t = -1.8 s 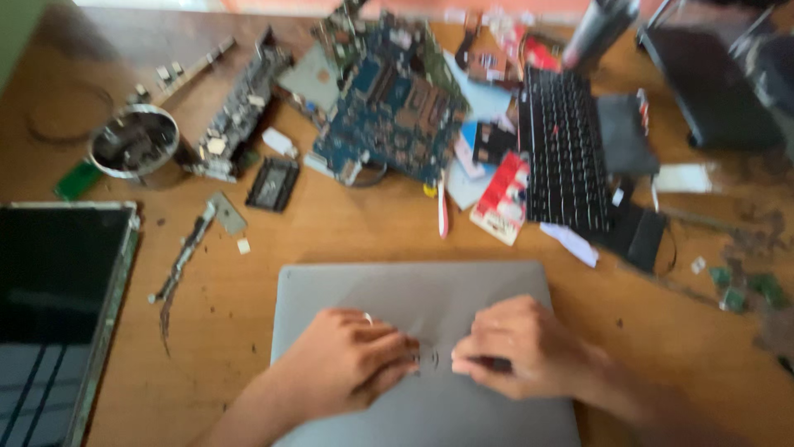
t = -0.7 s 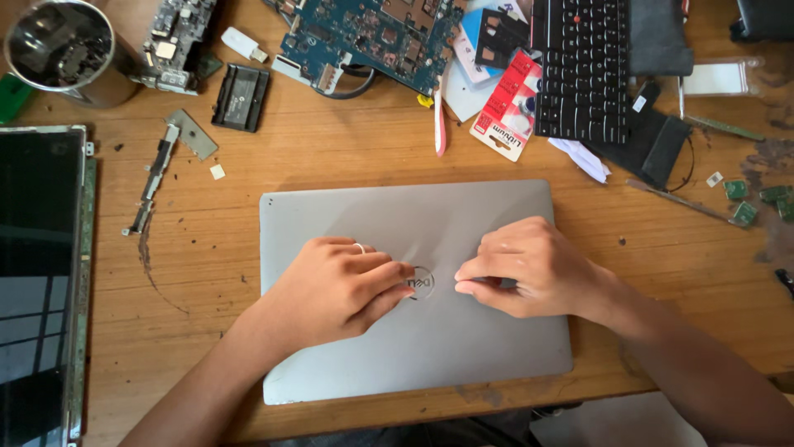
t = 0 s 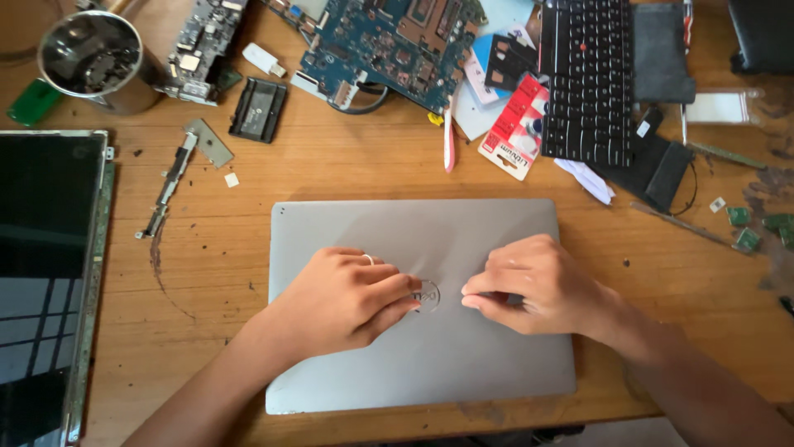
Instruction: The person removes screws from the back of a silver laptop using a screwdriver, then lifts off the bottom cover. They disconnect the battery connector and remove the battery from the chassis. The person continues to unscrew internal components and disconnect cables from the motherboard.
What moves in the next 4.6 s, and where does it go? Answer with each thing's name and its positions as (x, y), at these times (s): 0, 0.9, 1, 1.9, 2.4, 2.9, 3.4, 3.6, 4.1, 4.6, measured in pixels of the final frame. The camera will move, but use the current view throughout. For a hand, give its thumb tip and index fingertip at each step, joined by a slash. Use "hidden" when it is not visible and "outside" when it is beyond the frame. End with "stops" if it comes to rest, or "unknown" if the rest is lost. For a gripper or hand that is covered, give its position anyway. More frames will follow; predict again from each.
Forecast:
silver Dell laptop: (421, 302) (421, 302) (421, 302) (421, 302) (421, 302) (421, 302) (421, 302) (421, 302) (422, 299) (434, 261)
screwdriver with stars-and-stripes handle: (687, 50) (687, 50) (687, 50) (687, 50) (687, 50) (712, 67) (704, 284) (647, 280) (609, 283) (646, 301)
left hand: (415, 309)/(410, 293) (410, 305)/(405, 290) (410, 305)/(405, 290) (410, 303)/(402, 290) (406, 304)/(399, 293) (408, 303)/(400, 288) (406, 301)/(401, 285) (399, 297)/(394, 282) (306, 276)/(249, 320) (281, 270)/(287, 250)
right hand: (468, 298)/(472, 293) (464, 297)/(471, 292) (464, 297)/(471, 292) (463, 293)/(471, 291) (659, 97)/(666, 108) (713, 97)/(706, 93) outside (679, 236)/(648, 244) (547, 275)/(560, 282) (603, 261)/(591, 240)

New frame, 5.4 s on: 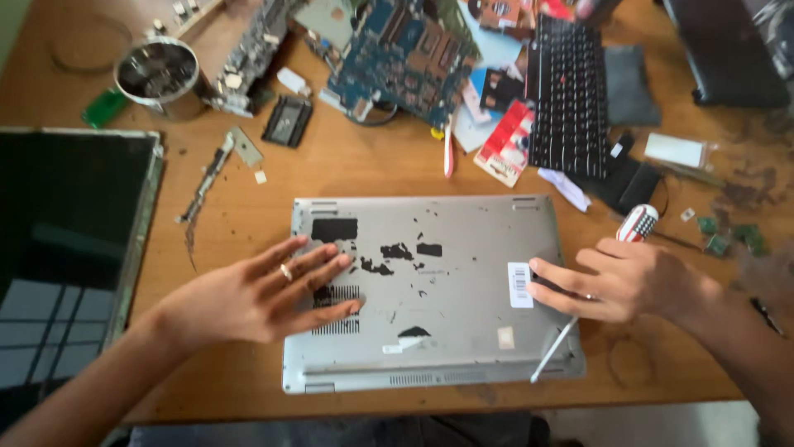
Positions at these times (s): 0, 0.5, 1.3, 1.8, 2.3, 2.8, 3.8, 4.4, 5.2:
screwdriver with stars-and-stripes handle: (614, 258) (589, 252) (597, 262) (606, 271) (607, 269) (651, 251) (622, 134) (619, 119) (629, 105)
left hand: (292, 284)/(358, 302) (318, 292)/(401, 317) (311, 285)/(402, 308) (303, 303)/(401, 308) (315, 302)/(408, 306) (381, 314)/(426, 287) (559, 192)/(563, 185) (563, 186)/(563, 177) (568, 189)/(555, 177)
right hand: (568, 280)/(530, 282) (553, 272)/(510, 277) (553, 277)/(507, 274) (554, 289)/(510, 274) (556, 287)/(506, 276) (621, 250)/(573, 223) (656, 111)/(694, 63) (671, 100)/(697, 66) (665, 87)/(693, 41)

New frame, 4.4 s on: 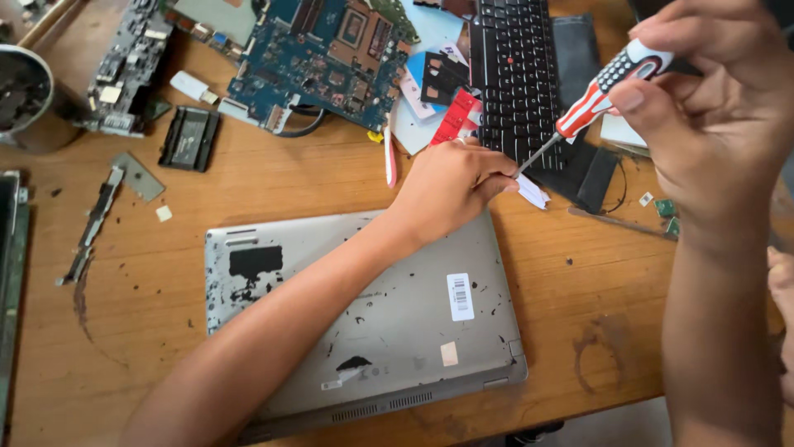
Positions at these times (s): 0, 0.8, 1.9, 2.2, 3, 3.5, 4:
screwdriver with stars-and-stripes handle: (568, 125) (570, 121) (558, 137) (549, 137) (581, 136) (561, 127) (582, 181)
left hand: (514, 186)/(513, 176) (520, 189)/(505, 175) (527, 200)/(495, 181) (514, 194)/(508, 183) (514, 189)/(513, 177) (507, 190)/(504, 176) (515, 247)/(530, 236)
right hand: (627, 90)/(655, 48) (620, 80)/(651, 20) (520, 174)/(529, 152) (536, 169)/(530, 152) (520, 168)/(519, 145) (526, 162)/(522, 143) (555, 219)/(550, 200)

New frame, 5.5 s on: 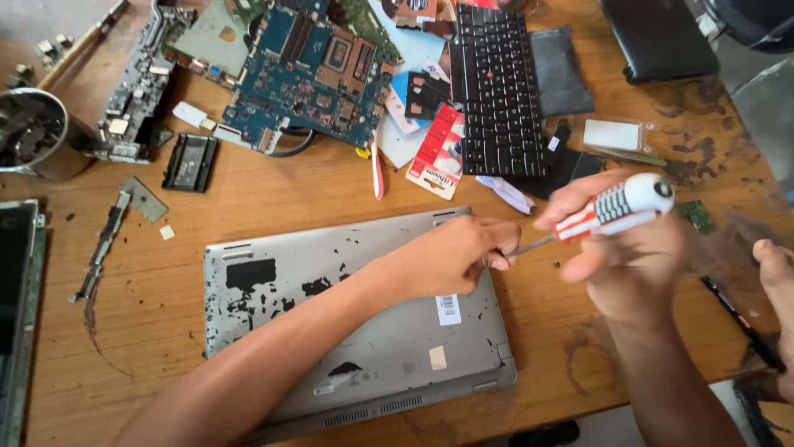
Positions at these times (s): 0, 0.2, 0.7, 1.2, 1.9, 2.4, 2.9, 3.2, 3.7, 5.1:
screwdriver with stars-and-stripes handle: (566, 230) (567, 231) (565, 249) (547, 227) (546, 238) (550, 219) (617, 276) (609, 382) (627, 402) (627, 393)
left hand: (473, 268)/(497, 258) (473, 264)/(498, 256) (512, 279)/(487, 260) (507, 280)/(495, 261) (502, 272)/(512, 264) (508, 270)/(503, 253) (516, 334)/(529, 322) (527, 391)/(536, 380) (528, 391)/(550, 388) (548, 400)/(538, 380)
right hand: (574, 263)/(575, 212) (589, 236)/(581, 207) (583, 247)/(541, 236) (527, 247)/(525, 237) (534, 263)/(519, 244) (539, 243)/(528, 229) (575, 297)/(588, 290) (583, 371)/(588, 377) (590, 394)/(583, 378) outside/(764, 393)

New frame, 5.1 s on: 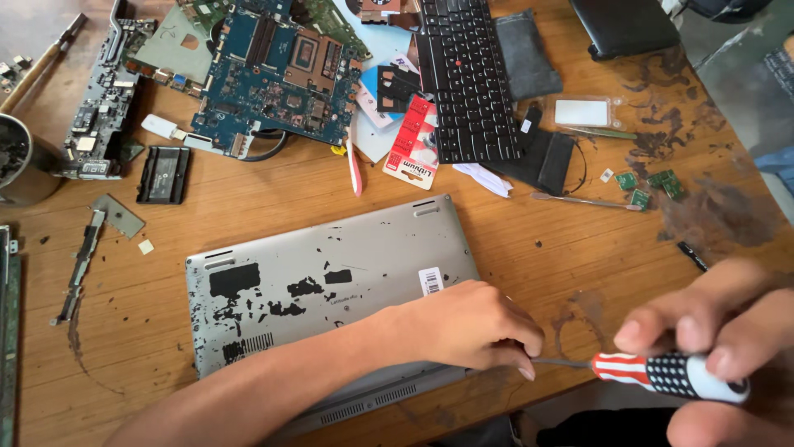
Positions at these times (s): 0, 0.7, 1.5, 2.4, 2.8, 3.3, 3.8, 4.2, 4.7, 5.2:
screwdriver with stars-and-stripes handle: (602, 366) (579, 366) (575, 400) (571, 363) (580, 374) (581, 368) (602, 377) (593, 378) (602, 360) (408, 409)
left hand: (531, 380)/(521, 362) (521, 384)/(510, 363) (507, 369)/(515, 373) (529, 384)/(509, 353) (525, 382)/(529, 364) (522, 382)/(516, 366) (529, 374)/(521, 368) (524, 371)/(521, 367) (533, 373)/(515, 370) (367, 445)/(377, 429)
right hand: (685, 424)/(724, 355) (678, 399)/(660, 345) outside/(669, 419) (636, 405)/(578, 344) (552, 375)/(565, 356) (541, 376)/(553, 355) (547, 377)/(563, 351) (553, 388)/(555, 370) (550, 359)/(558, 349) (397, 427)/(390, 419)

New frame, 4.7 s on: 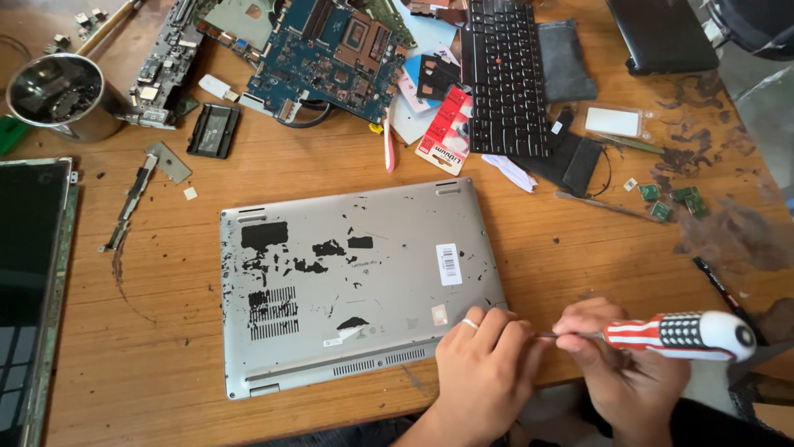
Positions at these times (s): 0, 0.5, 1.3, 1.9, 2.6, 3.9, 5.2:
screwdriver with stars-and-stripes handle: (614, 335) (431, 343) (388, 368) (404, 371) (188, 367) outside (172, 434)
left hand: (546, 339)/(530, 334) (386, 381)/(398, 365) (384, 371)/(375, 358) (392, 368)/(375, 355) (237, 389)/(220, 377) (247, 410)/(232, 390) (229, 396)/(224, 389)
right hand: (563, 331)/(573, 322) (418, 358)/(414, 348) (397, 412)/(393, 343) (385, 391)/(395, 362) (214, 379)/(198, 378) outside (195, 419)/(180, 415)

